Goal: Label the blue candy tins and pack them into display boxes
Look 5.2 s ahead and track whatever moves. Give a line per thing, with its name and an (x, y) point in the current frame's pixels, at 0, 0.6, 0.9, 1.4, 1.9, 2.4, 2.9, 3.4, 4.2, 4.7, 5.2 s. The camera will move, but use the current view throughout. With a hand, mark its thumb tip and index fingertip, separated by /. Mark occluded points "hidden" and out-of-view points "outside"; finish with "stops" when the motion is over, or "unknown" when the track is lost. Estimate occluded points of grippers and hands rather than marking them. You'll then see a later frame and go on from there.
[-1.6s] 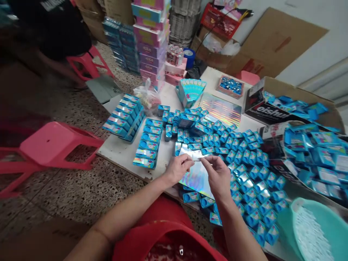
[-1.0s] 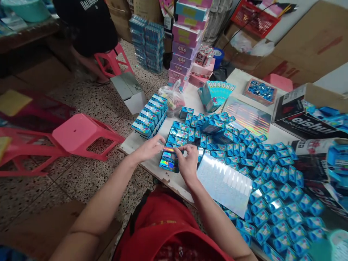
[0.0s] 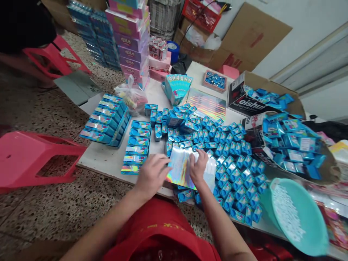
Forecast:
holographic sticker strip: hidden hidden hidden (209, 159) (159, 153) (136, 140) stops
holographic sticker strip: hidden hidden hidden hidden hidden hidden hidden hidden (194, 161) (182, 156) (138, 132)
left hand: (168, 164)/(170, 160) (187, 157)/(186, 149) (187, 157)/(186, 149) (192, 152)/(191, 146) (153, 153)/(157, 154) (128, 138)/(129, 138) (119, 142)/(120, 138) (182, 152)/(181, 147) (181, 152)/(182, 147) (183, 159)/(182, 163) (127, 129)/(131, 128)
right hand: (192, 154)/(194, 149) (190, 156)/(192, 151) (191, 157)/(191, 156) (212, 160)/(213, 163) (163, 150)/(165, 153) (139, 139)/(140, 142) (153, 142)/(158, 135) (185, 152)/(190, 147) (199, 158)/(199, 161) (188, 157)/(188, 159) (141, 131)/(142, 133)

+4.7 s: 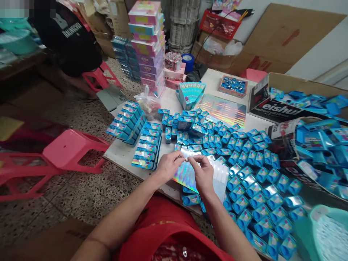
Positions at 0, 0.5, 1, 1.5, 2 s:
holographic sticker strip: (186, 157) (149, 132) stops
left hand: (185, 158)/(184, 162) (140, 128)/(143, 128) (144, 134)/(145, 136) (187, 152)/(190, 148) (187, 156)/(189, 148)
right hand: (190, 157)/(192, 160) (151, 131)/(152, 133) (154, 131)/(160, 131) (193, 154)/(196, 149) (192, 156)/(192, 156)

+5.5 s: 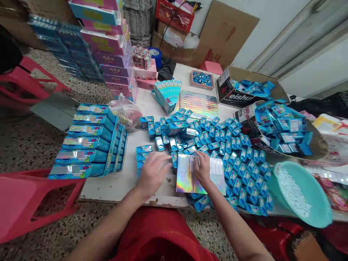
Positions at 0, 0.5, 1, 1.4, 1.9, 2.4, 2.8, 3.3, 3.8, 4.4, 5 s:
holographic sticker strip: hidden hidden (193, 164) (191, 172) (144, 195) (146, 191) stops
holographic sticker strip: hidden hidden hidden hidden hidden hidden hidden hidden (187, 161) (170, 178) (146, 182)
right hand: (195, 158)/(193, 151) (188, 159)/(187, 156) (195, 163)/(195, 165) (195, 170)/(197, 172) (149, 190)/(152, 193) (151, 187)/(158, 184) (167, 181)/(169, 176) (185, 158)/(184, 154) (190, 159)/(189, 161) (174, 174)/(177, 175) (149, 179)/(151, 181)

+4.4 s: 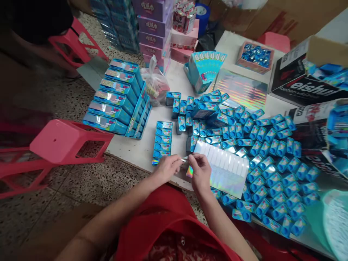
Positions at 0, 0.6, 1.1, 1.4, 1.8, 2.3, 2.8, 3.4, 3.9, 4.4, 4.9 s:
holographic sticker strip: (184, 158) (159, 156) stops
holographic sticker strip: hidden hidden hidden hidden hidden hidden (209, 152) (176, 154) (159, 147) (161, 148) (163, 145)
left hand: (182, 160)/(179, 168) (151, 153)/(153, 151) (155, 160)/(156, 156) (189, 146)/(192, 140) (196, 144)/(197, 139) (195, 143)/(197, 141) (207, 157)/(207, 143) (172, 153)/(174, 156) (152, 146)/(155, 144) (157, 151)/(158, 147) (188, 160)/(186, 154)
right hand: (190, 156)/(192, 158) (163, 154)/(164, 156) (164, 153)/(172, 152) (204, 147)/(203, 141) (200, 145)/(199, 139) (205, 147)/(204, 148) (216, 151)/(213, 153) (181, 151)/(183, 154) (164, 146)/(165, 148) (163, 145)/(171, 145) (234, 167)/(240, 166)

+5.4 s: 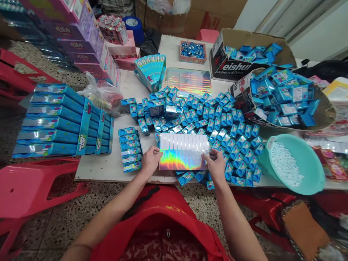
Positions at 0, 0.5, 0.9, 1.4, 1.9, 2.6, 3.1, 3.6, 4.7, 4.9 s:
holographic sticker sheet: (184, 152) (183, 152) (180, 150) (184, 145) (191, 142) (171, 154) (177, 160) (177, 160) (182, 161) (182, 161)
holographic sticker strip: hidden hidden hidden hidden hidden hidden hidden hidden (187, 147) (155, 147)
left hand: (162, 152)/(159, 152) (158, 149)/(157, 149) (152, 146)/(146, 138) (151, 139)/(150, 134) (147, 130)/(151, 132) (154, 114)/(150, 113) (182, 136)/(183, 132) (200, 136)/(197, 140) (186, 147)/(187, 151) (152, 147)/(155, 150)
right hand: (204, 153)/(209, 149) (204, 154)/(210, 151) (211, 157)/(216, 145) (220, 155)/(223, 146) (242, 149)/(238, 145) (211, 133)/(209, 135) (204, 141)/(202, 143) (208, 141)/(206, 135) (191, 146)/(193, 149) (158, 146)/(161, 149)

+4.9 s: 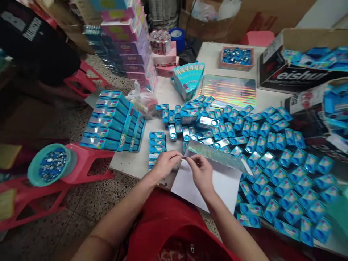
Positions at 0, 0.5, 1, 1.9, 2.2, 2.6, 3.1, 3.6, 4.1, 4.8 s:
holographic sticker strip: (184, 157) (153, 150) (152, 149) (160, 154) (165, 156) (158, 157) (153, 152) (153, 149) (156, 149) (158, 148)
left hand: (181, 157)/(183, 161) (148, 150)/(149, 151) (144, 149)/(147, 149) (152, 156)/(155, 154) (144, 150)/(155, 148) (154, 155)/(155, 157) (147, 151)/(148, 153) (147, 149)/(148, 149) (149, 151)/(152, 149) (219, 157)/(217, 153)
right hand: (188, 157)/(190, 161) (156, 148)/(157, 151) (157, 148)/(161, 151) (164, 152)/(171, 157) (168, 156)/(173, 159) (163, 154)/(167, 158) (156, 150)/(159, 152) (158, 148)/(160, 150) (160, 147)/(166, 147) (221, 164)/(228, 158)

